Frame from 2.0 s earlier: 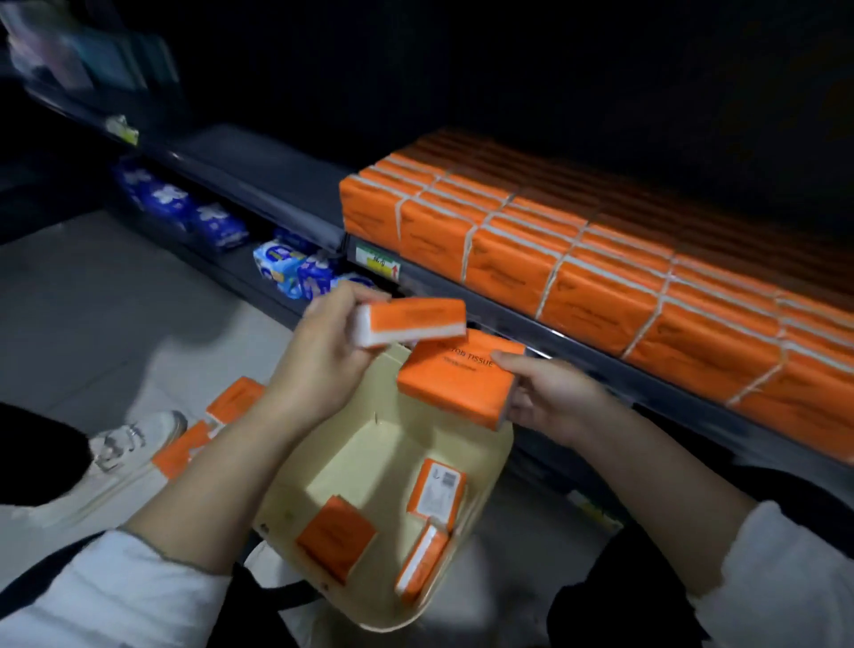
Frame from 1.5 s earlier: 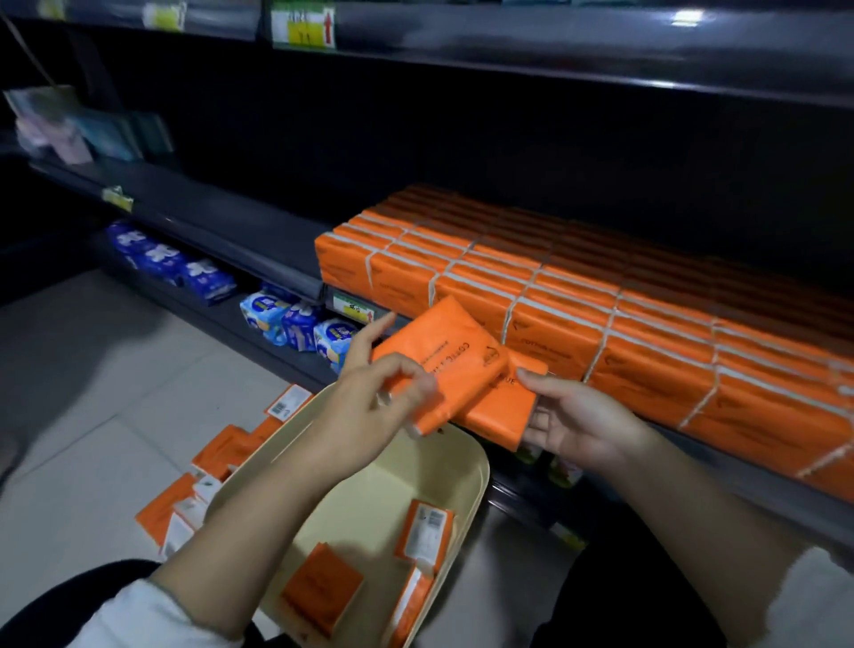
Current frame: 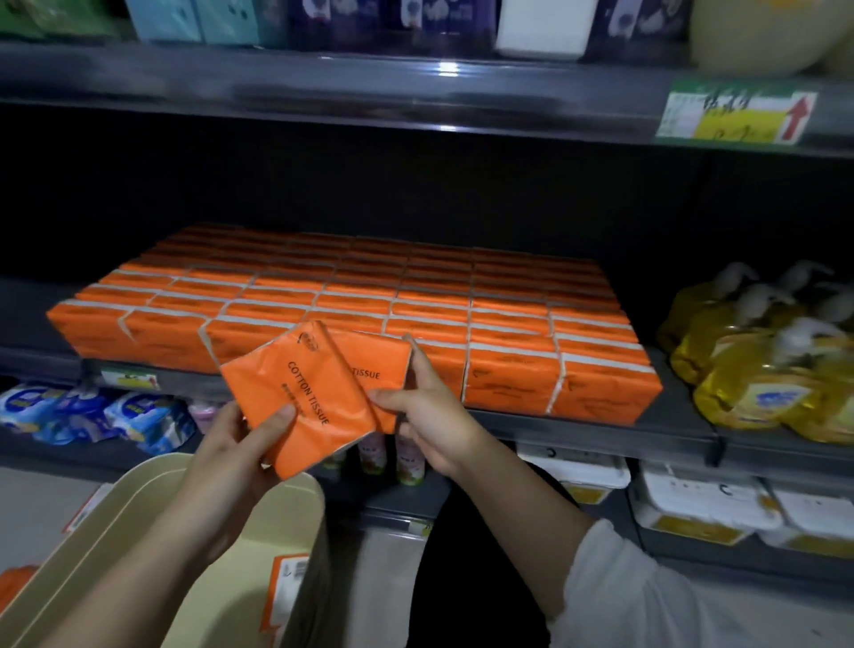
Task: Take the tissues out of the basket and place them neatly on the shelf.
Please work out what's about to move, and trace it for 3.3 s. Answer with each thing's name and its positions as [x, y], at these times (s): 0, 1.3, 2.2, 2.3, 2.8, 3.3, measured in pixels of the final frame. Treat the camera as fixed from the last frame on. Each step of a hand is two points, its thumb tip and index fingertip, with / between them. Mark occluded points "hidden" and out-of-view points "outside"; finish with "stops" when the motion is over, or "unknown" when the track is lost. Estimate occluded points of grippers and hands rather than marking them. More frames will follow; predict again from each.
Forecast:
orange tissue pack: [299, 397] [337, 284] [197, 245] [192, 240] [187, 246] [175, 247]
orange tissue pack: [374, 374] [458, 291] [314, 275] [297, 267] [270, 258] [257, 257]
left hand: [295, 402]/[295, 388] [355, 323]/[303, 264] [225, 269]/[161, 257] [222, 259]/[159, 252] [207, 273]/[166, 245] [108, 384]/[104, 374]
right hand: [366, 397]/[393, 338] [466, 321]/[485, 255] [319, 294]/[352, 247] [302, 287]/[333, 239] [274, 276]/[305, 230] [270, 281]/[292, 249]

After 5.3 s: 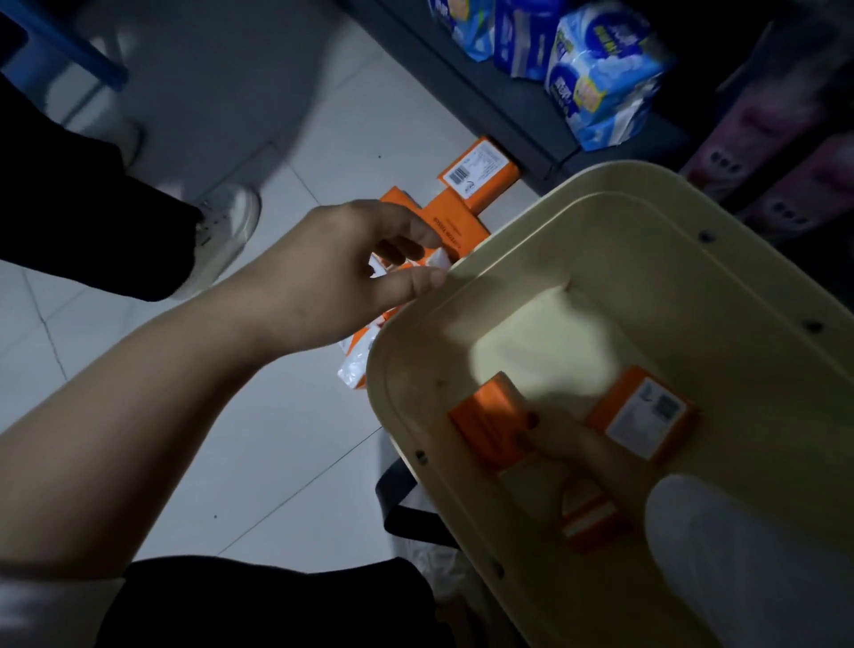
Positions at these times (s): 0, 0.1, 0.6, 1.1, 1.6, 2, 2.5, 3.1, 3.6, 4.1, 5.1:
orange tissue pack: [494, 422] [492, 414] [518, 304] [493, 248] [489, 254] [492, 240] [567, 106] hidden hidden hidden hidden
orange tissue pack: [642, 415] [642, 415] [642, 415] [638, 422] [593, 447] [578, 418] [781, 327] hidden hidden hidden hidden
left hand: [453, 273]/[455, 246] [461, 280]/[463, 252] [517, 320]/[489, 263] [477, 263]/[441, 214] [476, 271]/[444, 215] [482, 250]/[441, 199] [556, 92]/[472, 116] unknown
right hand: [486, 424]/[509, 425] [501, 424]/[513, 420] [556, 335]/[553, 296] [602, 406]/[622, 396] [590, 441]/[617, 436] [583, 416]/[607, 404] [808, 333]/outside unknown

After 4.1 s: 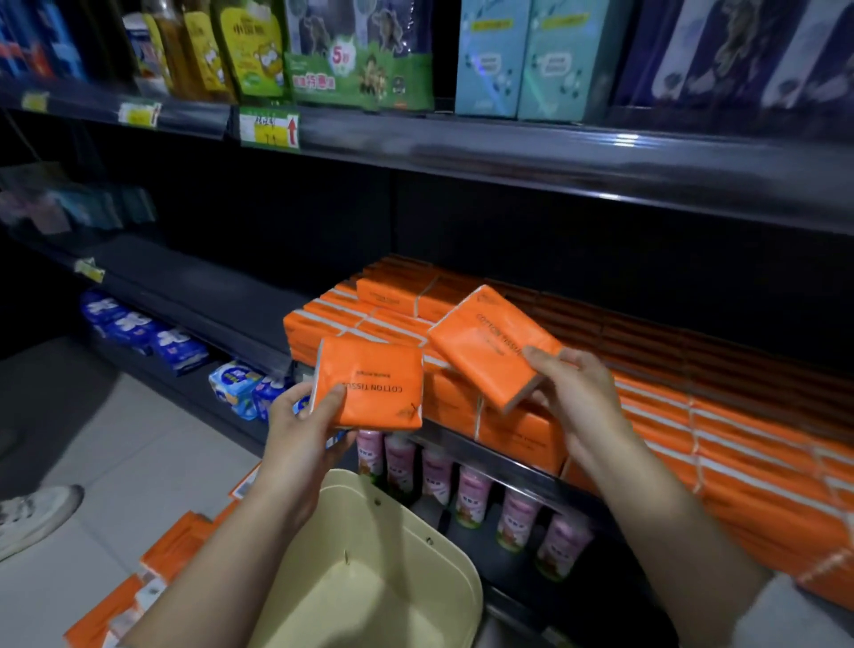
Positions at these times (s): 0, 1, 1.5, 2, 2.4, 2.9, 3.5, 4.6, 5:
orange tissue pack: [370, 383] [429, 359] [435, 355] [458, 430] [548, 345] [623, 351] [612, 349] stops
orange tissue pack: [494, 345] [541, 331] [530, 325] stops
left hand: [338, 383]/[331, 378] [398, 359]/[396, 351] [405, 356]/[404, 344] [453, 385]/[440, 349] [466, 389]/[447, 365] [482, 427]/[490, 384] [489, 423]/[494, 389] [317, 485]/[312, 465] [209, 588]/[218, 561]
right hand: [522, 348]/[534, 347] [538, 356]/[579, 310] [535, 338]/[574, 305] [477, 390]/[484, 346] [584, 342]/[597, 326] [650, 354]/[651, 365] [613, 366]/[630, 385] [425, 462]/[421, 425] [356, 584]/[354, 534]

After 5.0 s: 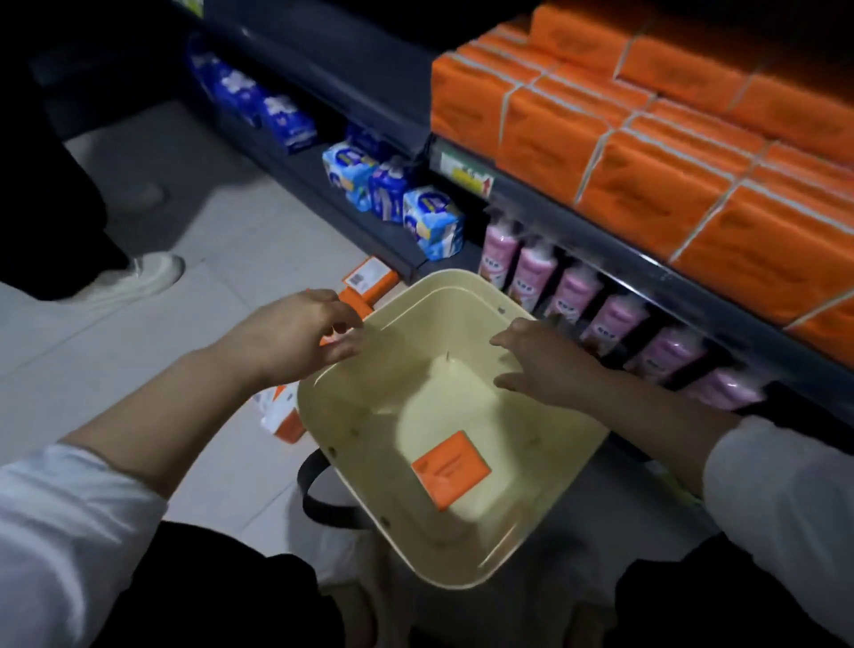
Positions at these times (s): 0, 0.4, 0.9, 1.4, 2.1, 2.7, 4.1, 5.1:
orange tissue pack: [451, 469] [451, 469] [450, 469] [439, 444] [588, 278] outside outside outside
left hand: [360, 347]/[364, 327] [353, 349]/[356, 322] [341, 354]/[351, 328] [354, 345]/[364, 322] [545, 295]/[512, 263] [795, 229]/[766, 158] [812, 299]/[851, 254] [675, 294]/[715, 226]
right hand: [491, 379]/[488, 335] [450, 405]/[465, 376] [437, 465]/[461, 451] [443, 432]/[467, 406] [597, 278]/[626, 261] outside outside outside

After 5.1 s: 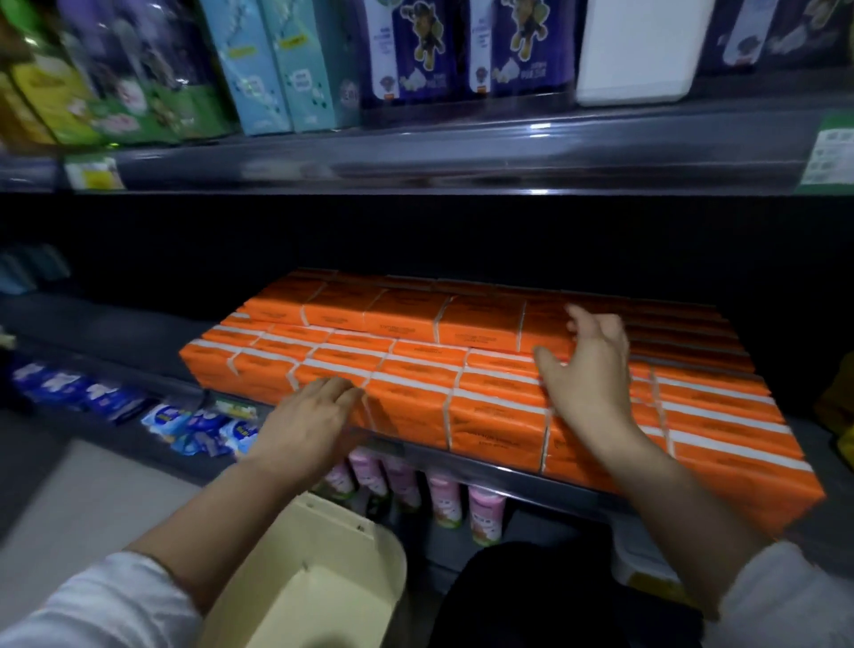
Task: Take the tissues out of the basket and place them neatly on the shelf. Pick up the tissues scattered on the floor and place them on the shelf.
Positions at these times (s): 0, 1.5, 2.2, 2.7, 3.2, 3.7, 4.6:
cream plastic basket: [314, 588] [293, 646] outside outside outside outside outside
left hand: [344, 467]/[349, 414] outside outside outside unknown
right hand: [538, 344]/[570, 306] [330, 505]/[338, 512] [251, 524]/[269, 533] [54, 636]/outside outside outside outside

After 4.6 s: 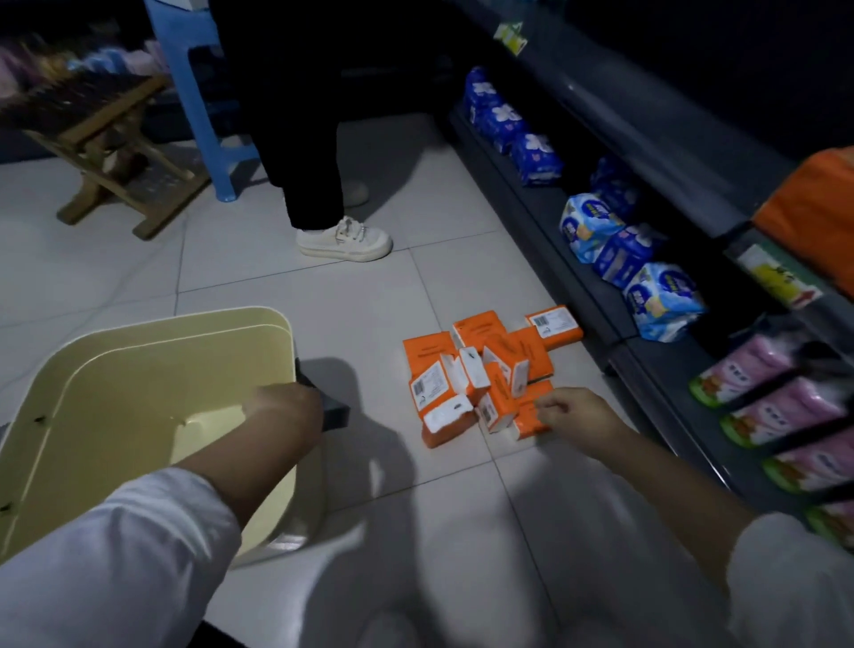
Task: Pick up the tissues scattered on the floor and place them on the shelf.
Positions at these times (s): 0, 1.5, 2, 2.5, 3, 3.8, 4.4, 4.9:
orange tissue pack: [448, 420] [469, 428] [635, 352] outside outside outside hidden hidden
orange tissue pack: [507, 363] [540, 361] [744, 316] outside outside hidden hidden hidden
left hand: [308, 420]/[304, 404] [470, 429]/[466, 404] [584, 369]/[613, 336] outside outside outside outside unknown
right hand: [541, 413]/[534, 418] [553, 365]/[559, 363] [762, 354]/[782, 328] outside outside unknown

